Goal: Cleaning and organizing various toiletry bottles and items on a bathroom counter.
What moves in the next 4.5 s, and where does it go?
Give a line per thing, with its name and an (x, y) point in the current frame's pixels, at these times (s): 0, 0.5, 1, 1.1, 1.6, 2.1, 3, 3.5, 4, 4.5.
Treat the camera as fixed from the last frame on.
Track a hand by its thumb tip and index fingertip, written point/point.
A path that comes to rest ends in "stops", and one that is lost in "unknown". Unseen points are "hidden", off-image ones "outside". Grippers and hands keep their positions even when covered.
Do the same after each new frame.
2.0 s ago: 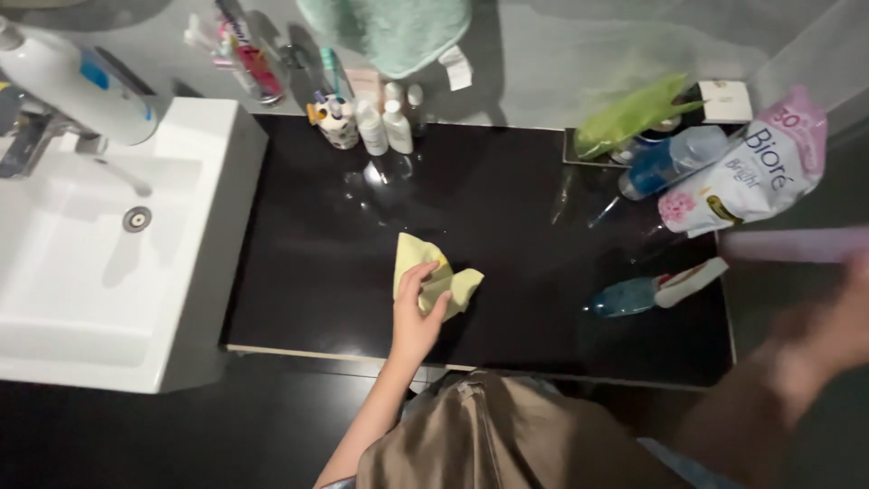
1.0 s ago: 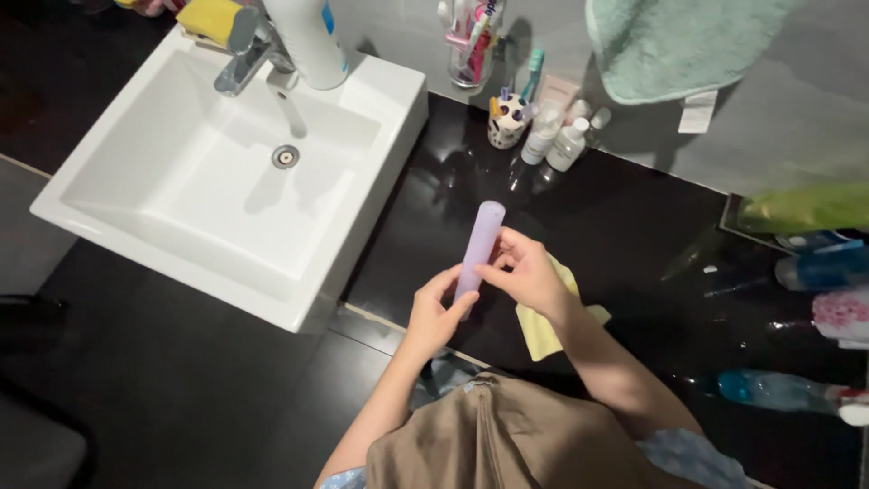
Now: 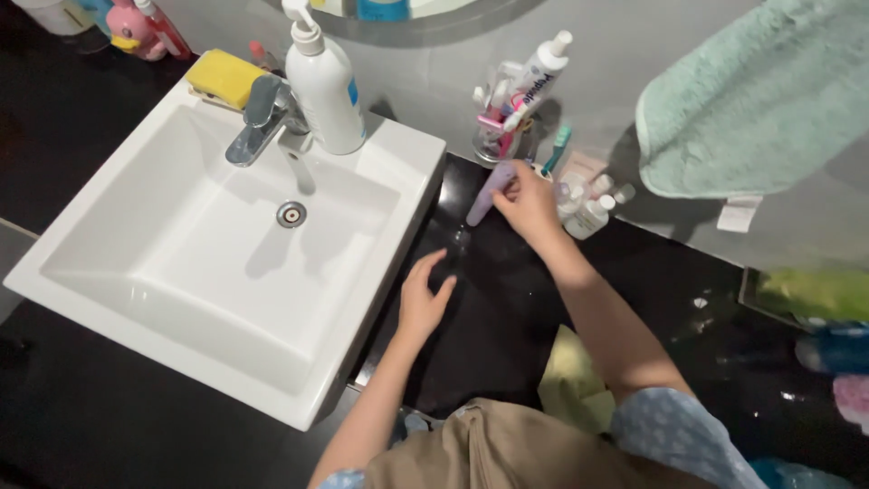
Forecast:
yellow cleaning cloth: (573, 383) (573, 383) (573, 383) (573, 383) (573, 383) (573, 383) (573, 383) (573, 383) (590, 390) (617, 421)
lilac tube case: (490, 193) (454, 154) (464, 130) (465, 132) (468, 132) (470, 129) (489, 154) (500, 168) stops
blue spray bottle with white trigger: (801, 477) (801, 477) (801, 477) (801, 477) (801, 477) (801, 477) (801, 477) (801, 477) (801, 477) outside
left hand: (453, 278)/(443, 250) (456, 165)/(450, 134) (471, 130)/(461, 103) (472, 130)/(461, 104) (474, 132)/(464, 107) (476, 128)/(467, 103) (448, 263)/(438, 239) (612, 411)/(623, 381) (611, 428)/(629, 404) (637, 435)/(651, 418)
right hand: (493, 191)/(507, 168) (456, 166)/(467, 129) (541, 281)/(552, 248) (559, 291)/(570, 261) (590, 306)/(606, 277) (598, 307)/(614, 280) (603, 352)/(617, 323) (653, 446)/(665, 421) outside (845, 481)/outside

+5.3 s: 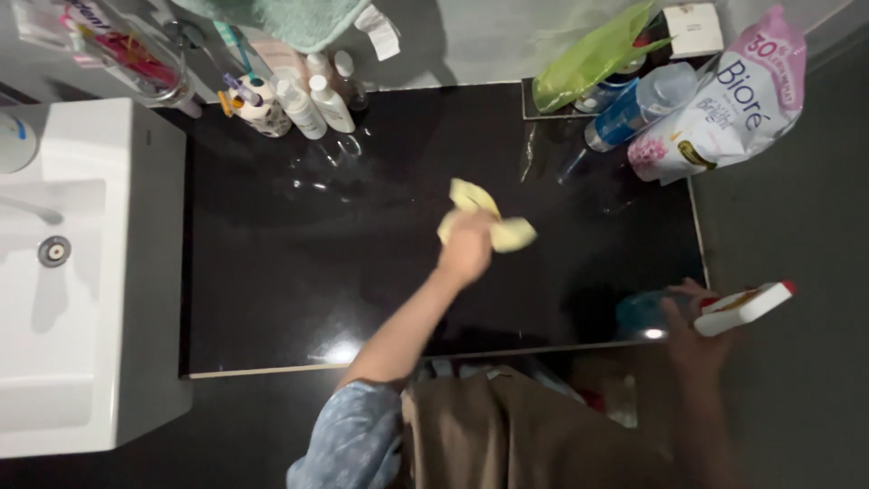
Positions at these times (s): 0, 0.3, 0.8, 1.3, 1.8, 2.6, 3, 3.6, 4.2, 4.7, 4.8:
yellow cleaning cloth: (483, 220) (485, 303) (445, 266) (492, 128) (322, 286) (343, 292) (458, 205) (327, 350) (364, 152) (260, 454) (269, 372)
blue spray bottle with white trigger: (693, 312) (685, 270) (659, 247) stops
left hand: (482, 235)/(492, 227) (474, 313)/(477, 306) (431, 268)/(432, 260) (387, 294)/(392, 273) (276, 375)/(272, 354) (229, 412)/(227, 389) (210, 419)/(211, 396) (193, 433)/(193, 410) outside/(153, 481) (188, 444)/(187, 421) (195, 435)/(194, 412)
right hand: (663, 302)/(681, 289) (667, 260)/(684, 252) (578, 285)/(649, 267) (499, 135)/(500, 111) (336, 304)/(324, 297) (353, 317)/(344, 317) (454, 238)/(449, 212) (347, 363)/(324, 360) (345, 176)/(347, 156) (260, 451)/(256, 446) (291, 392)/(289, 384)

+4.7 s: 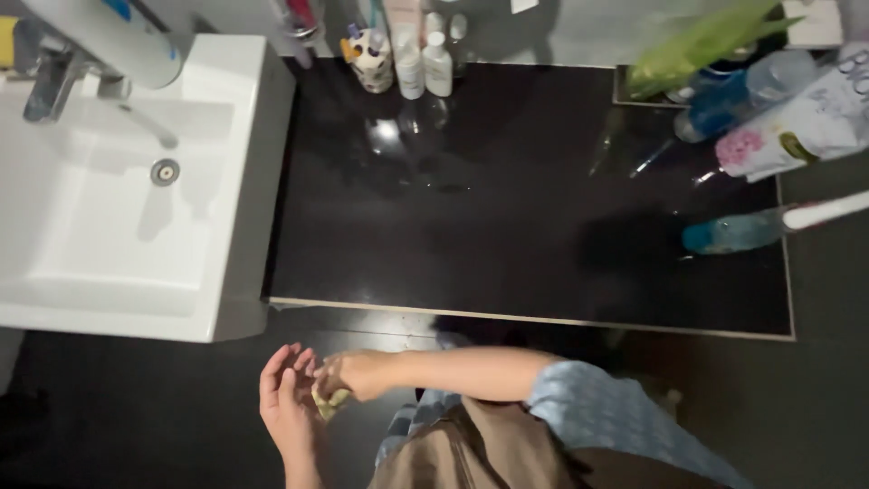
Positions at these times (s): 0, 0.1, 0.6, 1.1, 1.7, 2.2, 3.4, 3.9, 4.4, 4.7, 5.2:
yellow cleaning cloth: (330, 397) (349, 320) (531, 231) (531, 251) (384, 361) (581, 231) (591, 274) stops
clear bottle with blue label: (740, 98) (740, 98) (740, 98) (740, 98) (740, 98) (740, 98) (738, 167) (396, 251) (308, 255) (318, 245) (322, 239)
green plastic pouch: (699, 50) (699, 50) (699, 50) (699, 50) (699, 50) (699, 50) (699, 50) (699, 50) (699, 50) (699, 50) (750, 55)
left hand: (287, 369)/(285, 348) (295, 361)/(294, 340) (312, 362)/(314, 341) (326, 369)/(329, 347) (330, 365)/(333, 343) (444, 286)/(447, 270) (723, 192)/(722, 138) (414, 259)/(371, 238) (321, 262)/(288, 251) (326, 254)/(297, 236) (323, 258)/(301, 244)
right hand: (338, 391)/(334, 386) (375, 339)/(374, 331) (528, 264)/(528, 252) (545, 273)/(543, 253) (408, 355)/(388, 342) (591, 251)/(611, 233) (672, 288)/(698, 257) (639, 255)/(658, 223) (651, 249)/(680, 220) (697, 192)/(732, 175) (705, 69)/(769, 56)

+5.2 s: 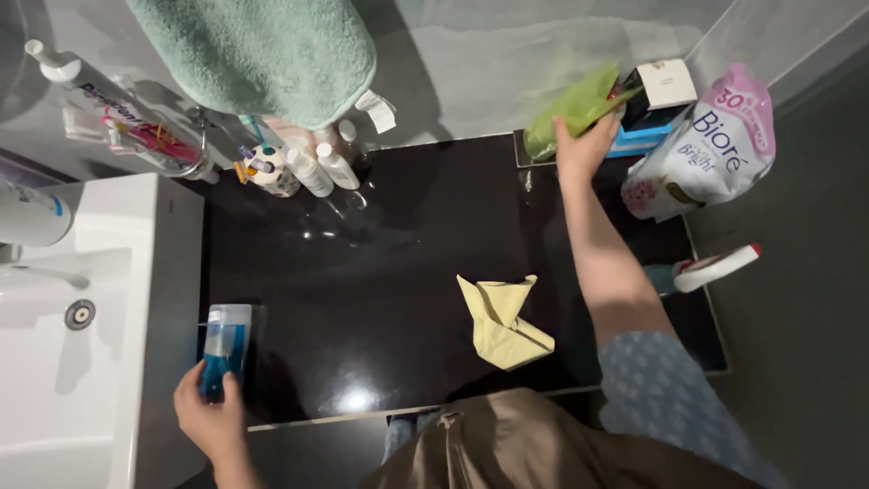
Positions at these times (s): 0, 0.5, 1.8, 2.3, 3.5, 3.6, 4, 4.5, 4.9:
green plastic pouch: (573, 111) (574, 125) (267, 317) (269, 320) (272, 327) stops
small dark bottle with red cap: (616, 97) (616, 97) (616, 97) (616, 97) (546, 119) (462, 174) (318, 337) (308, 363) (311, 362)
left hand: (228, 372)/(201, 363) (328, 344)/(312, 323) (281, 366)/(247, 340) (287, 378)/(274, 348) (348, 358)/(337, 338) (339, 358)/(323, 338) (327, 378)/(296, 356) (304, 387)/(281, 361) (334, 347)/(320, 321)
right hand: (558, 118)/(604, 100) (570, 131)/(579, 115) (451, 256)/(446, 240) (600, 122)/(628, 110) (538, 128)/(573, 91) (461, 182)/(488, 141) (319, 346)/(307, 306) (314, 368)/(299, 336) (373, 280)/(385, 246)

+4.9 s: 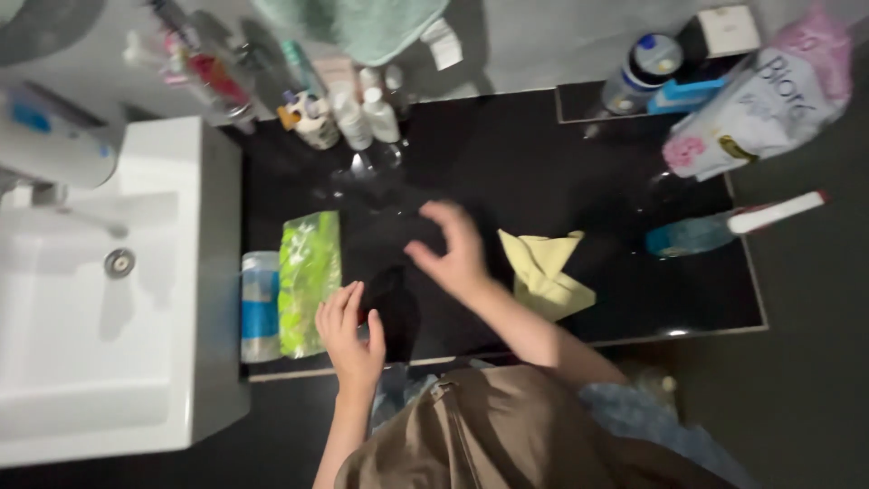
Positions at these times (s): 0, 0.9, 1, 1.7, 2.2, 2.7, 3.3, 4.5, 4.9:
blue spray bottle with white trigger: (717, 228) (717, 228) (717, 228) (717, 228) (717, 228) (717, 228) (717, 228) (702, 259) (714, 261)
dark-rimmed bottle with round white lid: (642, 72) (642, 74) (644, 74) (630, 103) (460, 207) (341, 277) (347, 284) hidden hidden
black box with white top: (720, 38) (720, 38) (720, 38) (720, 38) (720, 38) (720, 38) (720, 38) (716, 56) (726, 54)
left hand: (372, 311)/(359, 284) (466, 269)/(460, 243) (465, 269)/(459, 243) (448, 286)/(441, 261) (401, 325)/(389, 300) (325, 398)/(309, 378) (330, 368)/(321, 348) (697, 94)/(675, 41) (719, 88)/(696, 31)
right hand: (411, 245)/(425, 210) (606, 79)/(676, 79) (612, 78)/(678, 80) (595, 106)/(666, 97) (443, 233)/(481, 178) (338, 298)/(352, 244) (343, 312)/(360, 251) (674, 270)/(743, 251) (683, 264)/(741, 245)

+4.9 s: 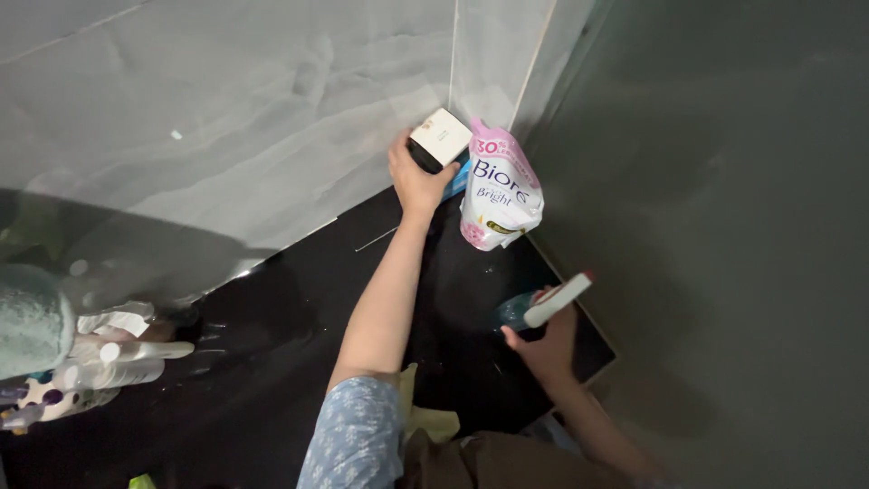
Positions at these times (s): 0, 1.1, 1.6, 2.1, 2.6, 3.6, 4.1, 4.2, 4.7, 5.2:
blue spray bottle with white trigger: (536, 307) (565, 277) stops
black box with white top: (437, 141) (300, 447) (223, 466) (180, 470) (168, 475) stops
light blue box: (458, 179) (458, 179) (458, 179) (458, 179) (458, 179) (439, 153) (444, 147) (438, 149) (436, 159) (298, 301)
left hand: (454, 164)/(406, 130) (327, 462)/(272, 433) outside outside outside (344, 377)/(328, 358) (340, 374)/(326, 354) (339, 374)/(323, 353) (334, 380)/(317, 362) (298, 443)/(275, 425)
right hand: (504, 330)/(539, 295) (369, 443)/(345, 377) (263, 473)/(236, 422) (218, 470)/(195, 424) (238, 464)/(205, 408) (403, 184)/(459, 149) (426, 169)/(468, 138) (426, 171)/(466, 139) (421, 177)/(465, 137) (301, 335)/(306, 265)

